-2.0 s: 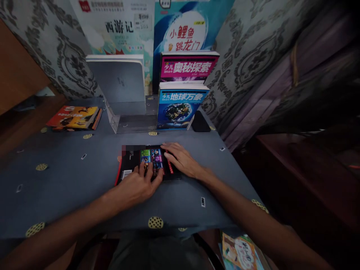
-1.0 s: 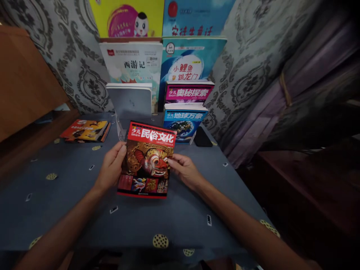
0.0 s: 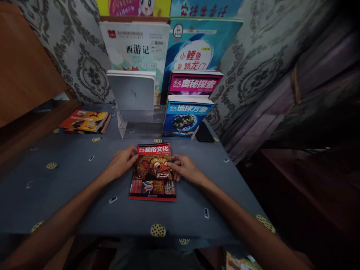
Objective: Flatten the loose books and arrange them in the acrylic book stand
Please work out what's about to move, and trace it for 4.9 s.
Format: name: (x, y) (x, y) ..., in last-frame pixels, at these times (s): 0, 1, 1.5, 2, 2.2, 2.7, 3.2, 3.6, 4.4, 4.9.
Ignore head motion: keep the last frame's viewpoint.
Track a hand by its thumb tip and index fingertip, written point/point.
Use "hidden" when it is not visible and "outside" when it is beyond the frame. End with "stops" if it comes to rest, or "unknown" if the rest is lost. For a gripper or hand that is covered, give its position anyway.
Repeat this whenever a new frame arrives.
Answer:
red folk culture book with mask cover: (153, 170) (146, 177) (145, 175) (145, 174) (148, 175) (138, 172) (139, 171) (140, 171) (139, 172) (137, 172)
left hand: (139, 155)/(138, 154) (138, 156)/(142, 149) (139, 156)/(141, 149) (147, 157)/(148, 153) (164, 171)/(156, 155) (161, 171)/(162, 159) (164, 168)/(159, 164) (164, 165)/(158, 165) (164, 167)/(158, 166) (149, 165)/(152, 159)
right hand: (163, 164)/(169, 163) (142, 157)/(137, 148) (159, 158)/(152, 151) (177, 151)/(170, 148) (178, 151)/(171, 148) (174, 158)/(166, 155) (177, 153)/(169, 151) (178, 151)/(170, 150) (175, 157)/(166, 157) (166, 164)/(163, 168)

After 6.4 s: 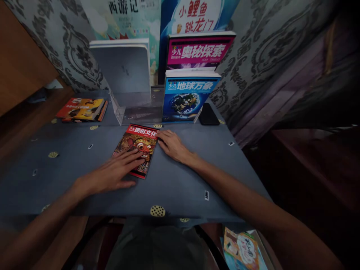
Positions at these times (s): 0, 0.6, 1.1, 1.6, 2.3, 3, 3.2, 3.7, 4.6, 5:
red folk culture book with mask cover: (136, 149) (135, 148) (135, 148) (136, 147) (136, 147) (135, 149) (134, 149) (135, 148) (133, 147) (133, 142)
left hand: (136, 180)/(146, 160) (131, 170)/(139, 162) (127, 166)/(142, 160) (128, 165)/(142, 159) (132, 167)/(138, 164) (129, 139)/(130, 134) (125, 132)/(126, 128) (126, 135)/(128, 131) (116, 132)/(122, 126) (115, 129)/(120, 123)
right hand: (159, 141)/(153, 137) (158, 145)/(151, 140) (154, 150)/(146, 149) (153, 152)/(143, 144) (144, 175)/(137, 175) (145, 147)/(143, 139) (143, 144)/(142, 136) (147, 143)/(147, 133) (149, 139)/(147, 142) (150, 134)/(147, 138)

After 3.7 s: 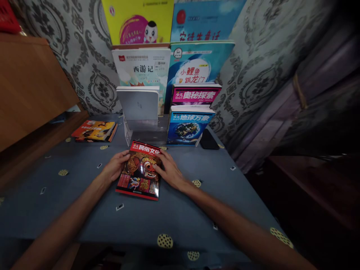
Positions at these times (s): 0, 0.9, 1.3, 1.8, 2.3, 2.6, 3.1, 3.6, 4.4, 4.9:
red folk culture book with mask cover: (142, 170) (142, 168) (142, 164) (144, 141) (137, 111) (138, 96) (139, 98) (139, 103) stops
left hand: (134, 157)/(136, 152) (128, 153)/(133, 148) (127, 152)/(131, 146) (127, 135)/(130, 130) (118, 108)/(121, 105) (116, 95)/(120, 92) (118, 99)/(122, 94) (120, 105)/(124, 100) (121, 102)/(124, 101) (120, 103)/(123, 103)
right hand: (153, 165)/(153, 155) (158, 162)/(154, 164) (158, 158)/(155, 160) (158, 136)/(160, 145) (152, 110)/(155, 118) (156, 98)/(152, 97) (157, 101)/(152, 101) (155, 106)/(151, 101) (154, 107)/(152, 95) (152, 111)/(153, 93)

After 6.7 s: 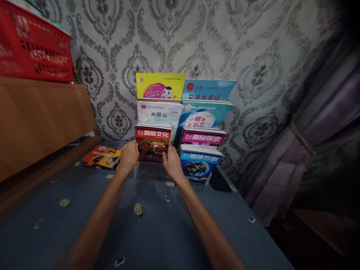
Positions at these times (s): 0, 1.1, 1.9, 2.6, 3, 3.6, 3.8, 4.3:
left hand: (136, 144)/(137, 147) (136, 144)/(139, 141) (136, 144)/(139, 142) (135, 141)/(136, 135) (129, 136)/(132, 130) (122, 136)/(127, 134) (121, 138)/(126, 136) (115, 156)/(110, 154)
right hand: (165, 152)/(165, 141) (166, 152)/(164, 143) (167, 152)/(166, 144) (165, 150)/(168, 140) (169, 146)/(172, 133) (165, 147)/(159, 146) (160, 151)/(154, 150) (130, 191)/(124, 194)

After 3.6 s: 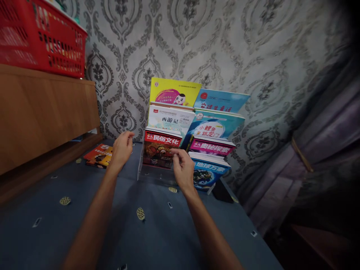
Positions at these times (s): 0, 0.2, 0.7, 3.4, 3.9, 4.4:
orange and yellow picture book: (103, 155) (103, 155) (105, 156) (102, 169) (100, 172) (107, 193)
left hand: (131, 138)/(135, 136) (129, 139)/(134, 138) (118, 157)/(113, 154) (115, 160)/(113, 159) (106, 159)/(99, 156) (111, 176)/(104, 172)
right hand: (175, 154)/(168, 152) (169, 157)/(162, 155) (133, 195)/(126, 197) (137, 199)/(129, 200) (196, 210)/(188, 209) (200, 210)/(191, 208)

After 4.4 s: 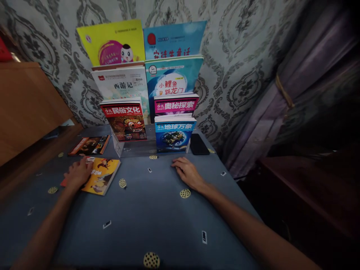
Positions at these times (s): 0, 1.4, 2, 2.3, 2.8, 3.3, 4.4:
orange and yellow picture book: (93, 175) (179, 207) (180, 211) (182, 209) (182, 200) stops
left hand: (91, 161)/(86, 159) (154, 177)/(151, 185) (167, 184)/(164, 182) (185, 212)/(186, 192) (189, 234)/(196, 202) (166, 189)/(172, 179) (153, 182)/(155, 171)
right hand: (177, 167)/(170, 168) (178, 167)/(173, 165) (190, 175)/(183, 173) (185, 188)/(179, 185) (183, 177)/(178, 177) (163, 193)/(161, 172) (182, 182)/(177, 171)

